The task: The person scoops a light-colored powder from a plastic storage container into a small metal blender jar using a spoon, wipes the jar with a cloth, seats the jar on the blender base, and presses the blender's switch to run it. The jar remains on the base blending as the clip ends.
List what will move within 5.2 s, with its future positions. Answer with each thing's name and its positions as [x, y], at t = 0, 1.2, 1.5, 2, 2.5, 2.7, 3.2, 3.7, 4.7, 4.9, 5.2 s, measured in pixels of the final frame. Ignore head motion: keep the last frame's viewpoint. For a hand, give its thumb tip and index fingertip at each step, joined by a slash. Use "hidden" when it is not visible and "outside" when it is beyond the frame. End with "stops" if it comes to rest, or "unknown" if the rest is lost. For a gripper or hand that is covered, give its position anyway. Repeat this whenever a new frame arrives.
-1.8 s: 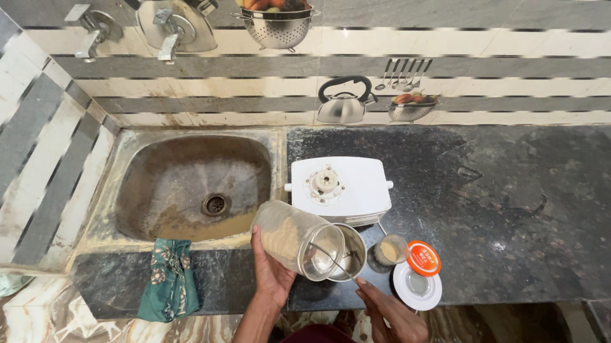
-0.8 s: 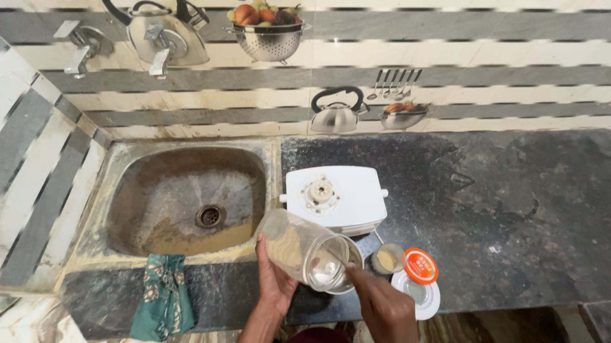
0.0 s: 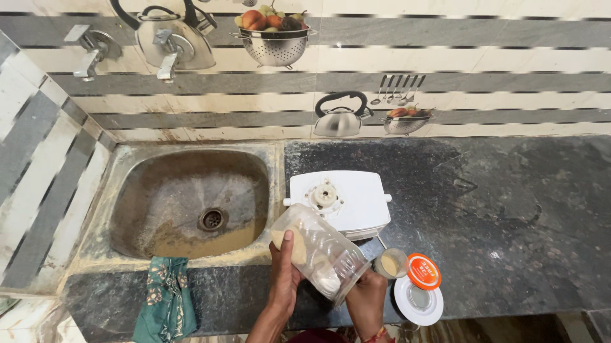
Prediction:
clear plastic storage container: [319, 253] [299, 244] [295, 245] [277, 249] [278, 253] [279, 254] [280, 253] [279, 261] [293, 254] [302, 255] [309, 258]
metal spoon: hidden [337, 261] [338, 260] [352, 260] [342, 262] [344, 264] [356, 275] [357, 280] [336, 275] [335, 268] [322, 266]
left hand: [286, 236]/[283, 231] [258, 232]/[285, 231] [254, 233]/[281, 232] [234, 245]/[260, 242] [235, 250]/[262, 248] [236, 249]/[263, 247] [239, 250]/[269, 243] [245, 256]/[276, 242] [252, 244]/[279, 237] [262, 244]/[281, 239] [272, 248]/[286, 240]
right hand: [340, 269]/[342, 263] [364, 277]/[361, 270] [367, 278]/[364, 272] [386, 279]/[383, 272] [355, 268]/[357, 262] [355, 269]/[358, 259] [367, 299]/[370, 290] [370, 302]/[374, 290] [369, 305]/[369, 292] [356, 290]/[356, 275] [340, 280]/[338, 271]

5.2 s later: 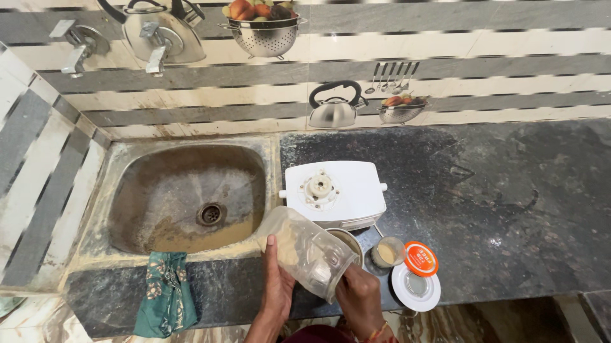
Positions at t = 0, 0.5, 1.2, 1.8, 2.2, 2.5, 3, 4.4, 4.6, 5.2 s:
clear plastic storage container: [306, 252] [316, 255] [295, 246] [292, 245] [279, 243] [271, 250] [277, 257] [326, 250] [336, 247] [380, 243]
metal spoon: [319, 259] [322, 259] [327, 259] [332, 264] [347, 255] [350, 255] [342, 249] [376, 290] [396, 286] [396, 286]
left hand: [269, 242]/[284, 233] [286, 240]/[275, 231] [253, 235]/[278, 231] [249, 237]/[278, 234] [239, 242]/[265, 239] [230, 250]/[257, 247] [235, 253]/[267, 247] [284, 230]/[319, 223] [294, 226]/[328, 219] [336, 222]/[372, 219]
right hand: [337, 273]/[335, 264] [333, 275]/[328, 265] [354, 271]/[350, 266] [364, 275]/[360, 270] [380, 269]/[376, 264] [377, 267]/[375, 263] [354, 265]/[352, 253] [385, 315]/[391, 312] [408, 300]/[413, 298] [405, 266]/[426, 246]

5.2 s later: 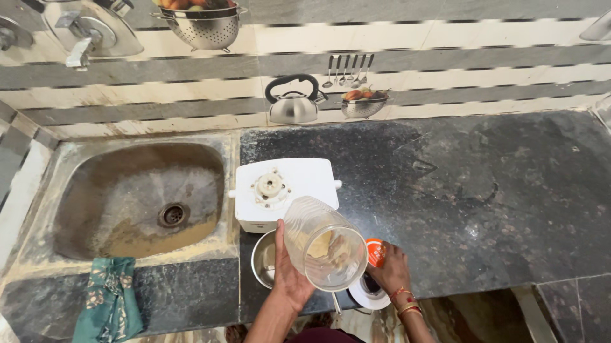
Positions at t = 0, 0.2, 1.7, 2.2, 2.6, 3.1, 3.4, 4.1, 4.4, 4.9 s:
clear plastic storage container: [324, 243] [342, 250] [381, 243] [388, 217] [361, 198] stops
orange container lid: [375, 252] [399, 241] [420, 256] [424, 221] [373, 186] [366, 186] stops
white blender jar lid: [369, 291] [369, 291] [369, 291] [369, 291] [369, 291] [369, 291] [369, 277] [340, 276] [277, 259] [279, 255]
left hand: [277, 223]/[317, 219] [297, 229]/[337, 224] [343, 229]/[377, 231] [352, 226]/[373, 238] [302, 296]/[313, 295] [256, 293]/[264, 294] [242, 290]/[250, 289] [248, 267]/[248, 268] [266, 242]/[264, 242] [269, 238]/[265, 238]
right hand: [365, 262]/[385, 241] [392, 241]/[404, 229] [381, 265]/[422, 224] [389, 225]/[426, 195] [355, 200]/[368, 167] [377, 218]/[390, 205] [351, 286]/[387, 262] [322, 295]/[360, 252] [264, 287]/[283, 231] [287, 235]/[299, 234]

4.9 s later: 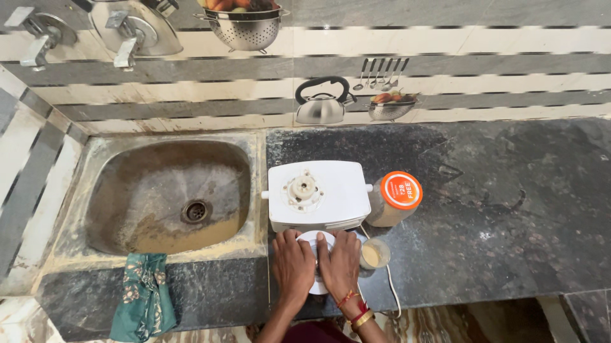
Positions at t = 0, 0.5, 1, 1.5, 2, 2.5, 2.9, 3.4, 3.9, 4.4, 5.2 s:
white blender jar lid: [316, 257] [320, 255] [318, 258] [319, 256] [322, 213] [322, 168] [316, 158] [310, 161] [311, 164] [316, 162] [320, 164]
small steel blender jar: hidden hidden hidden [319, 265] [318, 242] [314, 193] [308, 185] [304, 185] [305, 188] [312, 193] [312, 193]
left hand: [303, 239]/[298, 239] [306, 234]/[299, 237] [307, 236]/[301, 239] [304, 260]/[297, 238] [323, 221]/[297, 190] [305, 149]/[313, 141] [304, 137]/[308, 136] [302, 141]/[300, 136] [302, 136]/[306, 134] [341, 144]/[322, 128] [345, 155]/[325, 137]
right hand: [321, 238]/[332, 237] [319, 237]/[335, 240] [318, 241]/[336, 232] [316, 288]/[330, 233] [315, 250]/[351, 193] [319, 213]/[329, 145] [305, 194]/[325, 139] [302, 197]/[319, 144] [292, 194]/[324, 148] [311, 260]/[328, 226] [335, 253]/[358, 222]

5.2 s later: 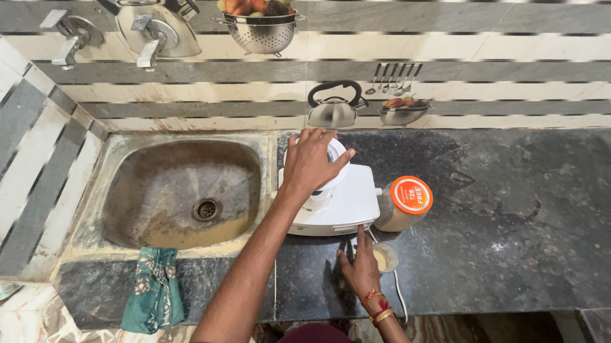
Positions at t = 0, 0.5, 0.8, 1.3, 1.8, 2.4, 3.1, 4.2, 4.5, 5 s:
left hand: [352, 156]/[333, 138] [351, 156]/[332, 138] [352, 157]/[333, 138] [352, 157]/[335, 140] [351, 154]/[334, 136] [349, 153]/[333, 137] [355, 171]/[330, 135] stops
right hand: [340, 253]/[364, 223] [341, 257]/[361, 224] [345, 253]/[363, 221] [349, 253]/[366, 223] [328, 260]/[338, 236] [323, 262]/[334, 221] [333, 271]/[336, 221] stops

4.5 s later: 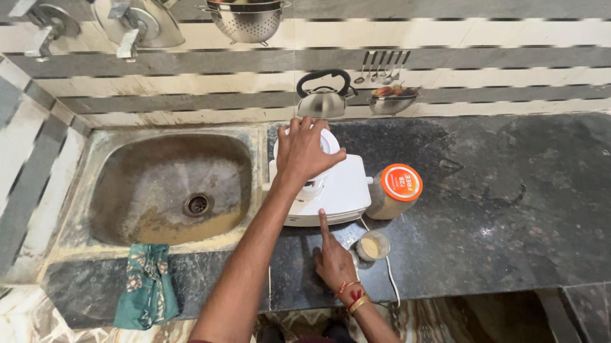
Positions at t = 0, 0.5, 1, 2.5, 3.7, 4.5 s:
right hand: [322, 258]/[328, 212] [322, 258]/[326, 212] [325, 260]/[328, 212] [335, 253]/[353, 218] [319, 253]/[329, 211] [319, 254]/[329, 210]

